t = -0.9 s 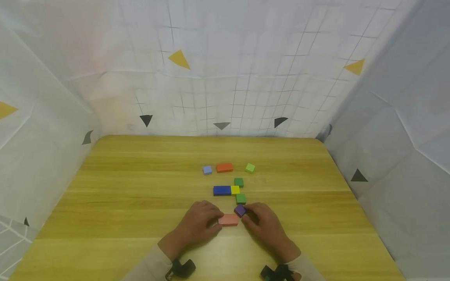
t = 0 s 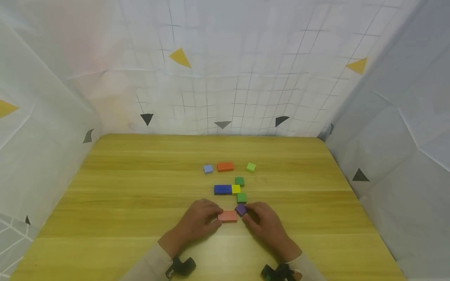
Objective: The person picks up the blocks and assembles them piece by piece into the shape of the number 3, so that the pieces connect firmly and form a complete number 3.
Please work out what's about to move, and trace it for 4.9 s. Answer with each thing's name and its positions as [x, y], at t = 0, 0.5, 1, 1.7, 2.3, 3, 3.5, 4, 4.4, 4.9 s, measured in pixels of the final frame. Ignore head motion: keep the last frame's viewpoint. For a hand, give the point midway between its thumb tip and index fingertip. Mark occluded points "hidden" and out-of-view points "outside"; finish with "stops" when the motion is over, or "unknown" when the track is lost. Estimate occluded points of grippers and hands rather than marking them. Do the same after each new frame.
left hand: [227, 218] [227, 217] [227, 217] [227, 217] [222, 215] [216, 217] [210, 219] [209, 220] [210, 219] [212, 217]

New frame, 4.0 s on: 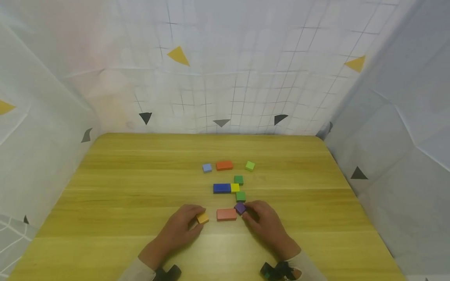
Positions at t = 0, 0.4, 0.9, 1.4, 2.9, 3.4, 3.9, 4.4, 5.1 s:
yellow-orange square block: [202, 219] [204, 217] [205, 215] [207, 212] [210, 211] stops
left hand: [208, 218] [209, 217] [211, 215] [213, 213] [216, 211] [217, 212] [217, 212] [217, 213] [214, 205]

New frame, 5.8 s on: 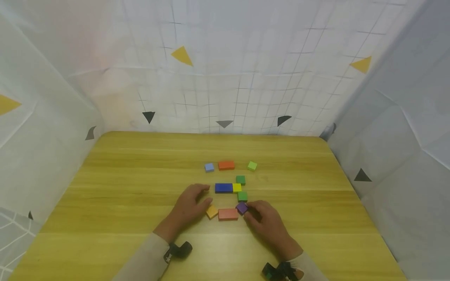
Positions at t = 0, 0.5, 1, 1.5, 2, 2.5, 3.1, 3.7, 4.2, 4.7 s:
left hand: [215, 193] [218, 188] [219, 186] stops

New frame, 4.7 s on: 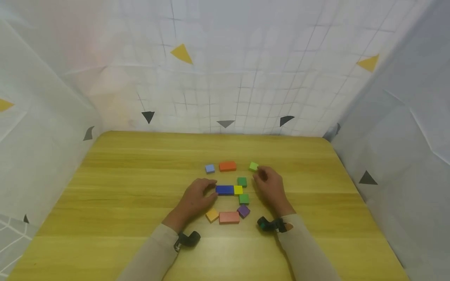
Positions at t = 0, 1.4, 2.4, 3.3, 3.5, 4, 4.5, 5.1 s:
lime green square block: [254, 166] [253, 166] [247, 168] [245, 168] [243, 168] [241, 169] stops
right hand: [260, 173] [262, 166] [255, 170] [253, 170] [251, 170] [249, 171] stops

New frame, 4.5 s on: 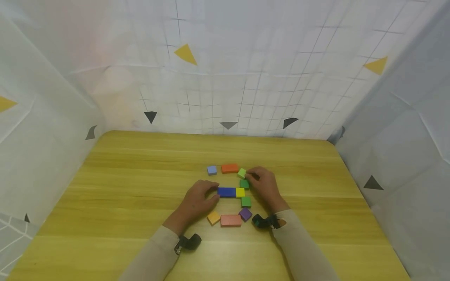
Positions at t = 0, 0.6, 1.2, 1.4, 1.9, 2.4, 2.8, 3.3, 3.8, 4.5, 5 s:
light blue square block: [212, 170] [212, 170] [212, 170] [212, 170] [212, 170] [212, 170] [214, 164] [213, 162] stops
left hand: [224, 191] [224, 191] [224, 191] [223, 189] [223, 182] [224, 178] [225, 172] [225, 171] stops

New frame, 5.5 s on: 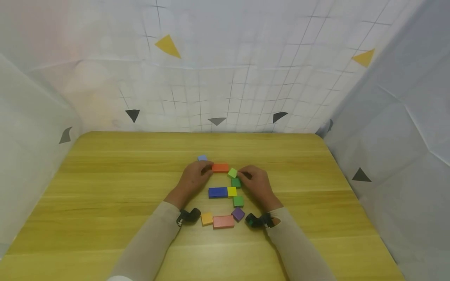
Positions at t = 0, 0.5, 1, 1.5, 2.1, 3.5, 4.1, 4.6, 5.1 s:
light blue square block: [202, 158] [202, 158] [202, 158] [203, 158] [203, 159] [204, 164] [204, 167] stops
left hand: [219, 168] [219, 169] [212, 162] [207, 159] [206, 160] [209, 164] [208, 168] stops

